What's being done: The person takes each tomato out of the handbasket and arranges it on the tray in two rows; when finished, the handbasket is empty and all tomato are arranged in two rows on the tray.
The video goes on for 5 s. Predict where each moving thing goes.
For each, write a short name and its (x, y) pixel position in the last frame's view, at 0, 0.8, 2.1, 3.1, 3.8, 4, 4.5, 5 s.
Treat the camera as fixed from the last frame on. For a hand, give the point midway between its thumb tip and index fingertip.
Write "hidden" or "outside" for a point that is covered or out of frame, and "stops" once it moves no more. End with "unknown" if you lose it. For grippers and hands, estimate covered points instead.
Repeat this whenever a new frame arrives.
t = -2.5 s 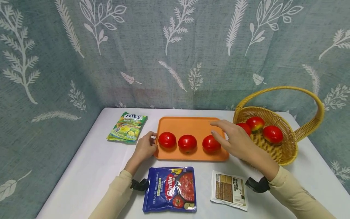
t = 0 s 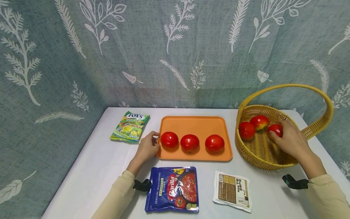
red tomato: (276, 132) (272, 133) (271, 132) (271, 131) (270, 129) (269, 130) (261, 129) (249, 129)
right hand: (270, 127) (266, 131) (263, 132) (263, 130) (263, 129) (262, 129) (256, 128) (243, 129)

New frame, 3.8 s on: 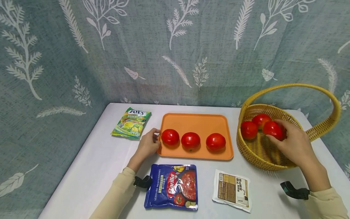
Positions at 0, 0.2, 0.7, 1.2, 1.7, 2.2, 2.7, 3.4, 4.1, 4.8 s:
red tomato: (273, 130) (272, 131) (265, 129) (253, 129) (242, 125) (234, 124) (223, 123) (217, 118) (212, 119) (210, 123)
right hand: (267, 129) (265, 129) (259, 128) (245, 129) (234, 125) (226, 123) (215, 122) (209, 116) (205, 117) (203, 122)

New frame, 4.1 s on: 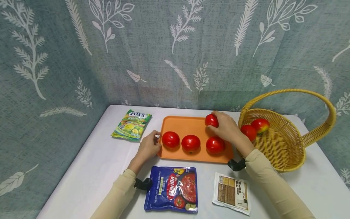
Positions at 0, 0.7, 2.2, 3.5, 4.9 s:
right hand: (205, 120) (203, 125) (224, 126) (238, 130) (244, 133)

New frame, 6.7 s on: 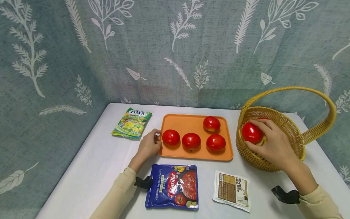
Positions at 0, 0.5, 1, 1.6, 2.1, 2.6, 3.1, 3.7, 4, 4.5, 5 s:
red tomato: (252, 133) (240, 130) (231, 125) (222, 122) (213, 119) (205, 117) (199, 117) (193, 119) (191, 119) (188, 123) (188, 123)
right hand: (243, 132) (231, 129) (223, 126) (213, 123) (204, 119) (196, 117) (191, 117) (185, 118) (183, 119) (180, 122) (179, 123)

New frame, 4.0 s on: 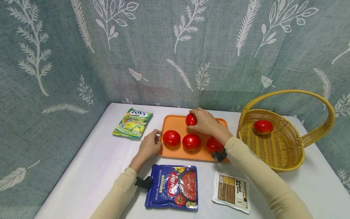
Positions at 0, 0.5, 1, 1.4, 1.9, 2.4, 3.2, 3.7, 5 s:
right hand: (184, 120) (181, 123) (180, 124) (180, 123) (184, 121) (191, 122) (205, 127) (215, 131) (239, 138)

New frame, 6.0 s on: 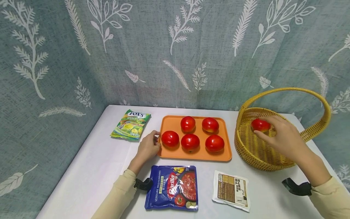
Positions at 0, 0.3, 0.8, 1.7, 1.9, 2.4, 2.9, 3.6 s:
right hand: (252, 126) (253, 123) (252, 122) (254, 117) (253, 118) (252, 122) (250, 124) (250, 121)

